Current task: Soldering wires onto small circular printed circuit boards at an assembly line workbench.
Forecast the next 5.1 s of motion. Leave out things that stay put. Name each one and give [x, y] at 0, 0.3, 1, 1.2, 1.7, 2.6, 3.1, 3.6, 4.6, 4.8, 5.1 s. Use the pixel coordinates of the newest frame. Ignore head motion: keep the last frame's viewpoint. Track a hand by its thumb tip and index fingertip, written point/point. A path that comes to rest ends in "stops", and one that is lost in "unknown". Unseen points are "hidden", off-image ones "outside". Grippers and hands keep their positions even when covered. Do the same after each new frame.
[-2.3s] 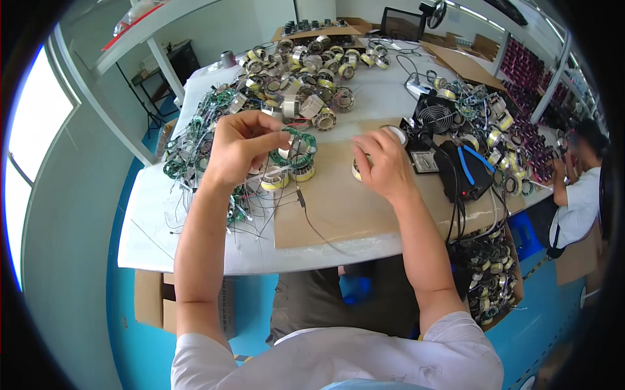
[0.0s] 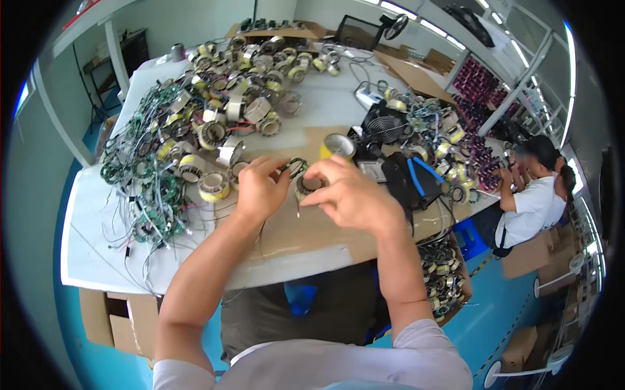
left hand: [285, 173]/[286, 161] [284, 168]/[283, 154] [268, 170]/[269, 159] [274, 168]/[275, 153] [279, 170]/[281, 154] [280, 172]/[284, 157] [282, 171]/[284, 156] [283, 173]/[288, 157] [282, 175]/[286, 158] stops
right hand: [325, 208]/[308, 200] [311, 207]/[304, 182] [284, 202]/[281, 198] [286, 186]/[285, 178] [293, 170]/[294, 166] [294, 169]/[293, 168] [296, 167]/[295, 166] [296, 169]/[296, 168] [292, 172]/[295, 168] stops

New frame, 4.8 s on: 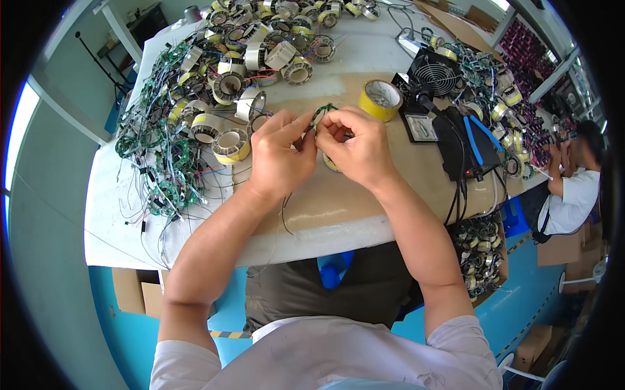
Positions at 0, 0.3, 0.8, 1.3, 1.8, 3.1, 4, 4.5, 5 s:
green ring circuit board with wires: [324, 113] [323, 114] [320, 121] [327, 118] [336, 111] [334, 112] [336, 102] [347, 123] [338, 121]
left hand: [308, 134]/[314, 114] [308, 134]/[315, 116] [306, 130]/[306, 119] [316, 123]/[314, 113] [321, 120]/[320, 109] [324, 117]/[322, 113] [326, 115]/[324, 109] [340, 139]/[346, 129] [320, 118]/[310, 91]
right hand: [321, 129]/[324, 123] [320, 129]/[323, 124] [368, 143]/[357, 127] [346, 140]/[342, 137] [335, 125]/[333, 121] [340, 116]/[345, 118] [342, 116]/[348, 117] [368, 105]/[365, 114] [358, 116]/[354, 112]

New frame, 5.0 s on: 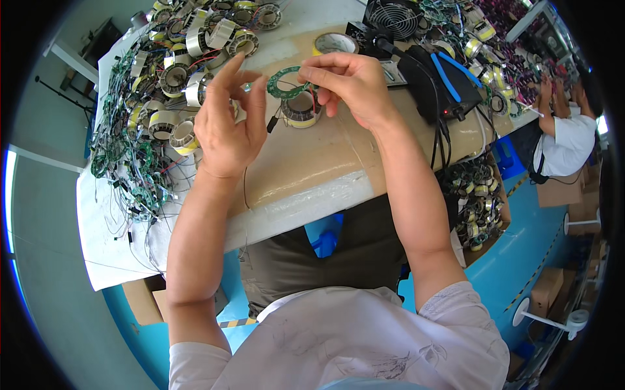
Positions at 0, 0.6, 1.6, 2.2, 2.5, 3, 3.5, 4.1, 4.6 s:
green ring circuit board with wires: [288, 83] [290, 83] [301, 84] stops
black soldering iron: [401, 54] [401, 54] [399, 56] [425, 66] [385, 114] [379, 125] [377, 126] [377, 126] [388, 92]
left hand: [265, 84]/[244, 59] [258, 94]/[254, 95] [277, 99]/[273, 96] [273, 101]/[271, 99] [271, 101]/[269, 100] [267, 102]/[268, 100] [269, 102]/[269, 102] stops
right hand: [307, 72]/[304, 70] [307, 71]/[306, 68] [386, 57]/[379, 61] [452, 76]/[441, 69] [413, 123]/[402, 105] [394, 125]/[385, 117] [393, 125]/[382, 118] [393, 125]/[382, 118] [400, 94]/[388, 82]

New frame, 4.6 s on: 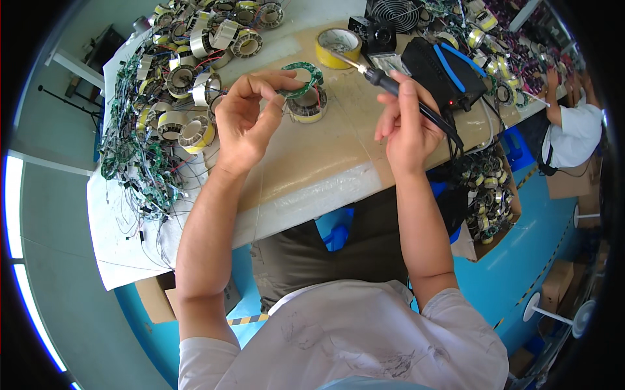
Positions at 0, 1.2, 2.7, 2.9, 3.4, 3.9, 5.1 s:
green ring circuit board with wires: [300, 79] [289, 88] [304, 79] stops
black soldering iron: [390, 85] [302, 75] [390, 107] stops
thin solder wire: [262, 190] [265, 190] [270, 179] [272, 179] [273, 180] [273, 181] [268, 184]
left hand: [279, 100]/[276, 98] [286, 100]/[283, 94] [289, 97]/[288, 90] [290, 97]/[289, 89] [288, 94]/[292, 87] [284, 93]/[289, 88] [284, 100]/[283, 97]
right hand: [403, 86]/[391, 75] [308, 85]/[292, 77] [415, 105]/[398, 97] [414, 107]/[399, 98] [411, 109]/[397, 98] [415, 111]/[402, 99] [418, 110]/[402, 99]

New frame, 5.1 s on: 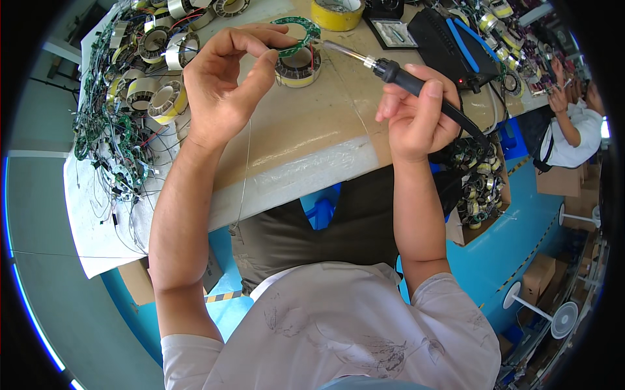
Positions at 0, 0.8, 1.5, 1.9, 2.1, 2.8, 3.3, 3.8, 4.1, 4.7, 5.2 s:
green ring circuit board with wires: [296, 34] [296, 36] [295, 37] [294, 35] [296, 36] [295, 39] [291, 42] outside hidden hidden hidden
yellow-taped motor stator: [297, 66] [297, 66] [297, 66] [297, 66] [297, 66] [297, 66] [298, 67] [401, 41] [519, 42] hidden hidden
black soldering iron: [404, 79] [392, 83] [389, 84] [402, 76] [404, 51] [427, 35] [406, 14] stops
left hand: [271, 58]/[271, 55] [268, 63]/[265, 59] [265, 66]/[267, 61] [265, 62]/[263, 59] [268, 63]/[263, 60] [270, 66]/[265, 64] [268, 67]/[263, 63] [189, 37]/[195, 43] [228, 31]/[229, 38] [320, 69]/[301, 84] [307, 102]/[286, 106]
right hand: [431, 83]/[413, 69] [422, 84]/[401, 73] [420, 84]/[398, 74] [434, 79]/[407, 66] [421, 53]/[406, 40] [416, 20]/[418, 18] [317, 75]/[320, 59] [422, 12]/[421, 16] [526, 36]/[530, 49] outside [219, 82]/[224, 42]

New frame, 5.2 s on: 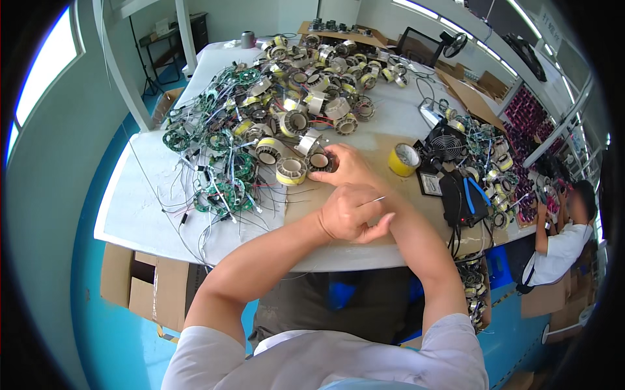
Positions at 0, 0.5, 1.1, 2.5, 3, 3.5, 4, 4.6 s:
yellow-taped motor stator: [320, 163] [363, 178] [385, 185] [409, 193] [428, 186] stops
green ring circuit board with wires: hidden hidden hidden [181, 91] [224, 55] [254, 69] [365, 146] [367, 144]
left hand: [387, 214]/[377, 212] [360, 163]/[361, 151] [213, 140]/[202, 149] [174, 78]/[175, 92] [211, 54]/[215, 67] [238, 63]/[236, 64] [370, 163]/[367, 159] [395, 175]/[383, 167]
right hand: [319, 177]/[330, 150] [352, 191]/[359, 153] [353, 191]/[360, 149] [353, 194]/[361, 152] [357, 184]/[373, 146] [357, 177]/[381, 138] [357, 180]/[373, 155] [365, 170]/[372, 153]

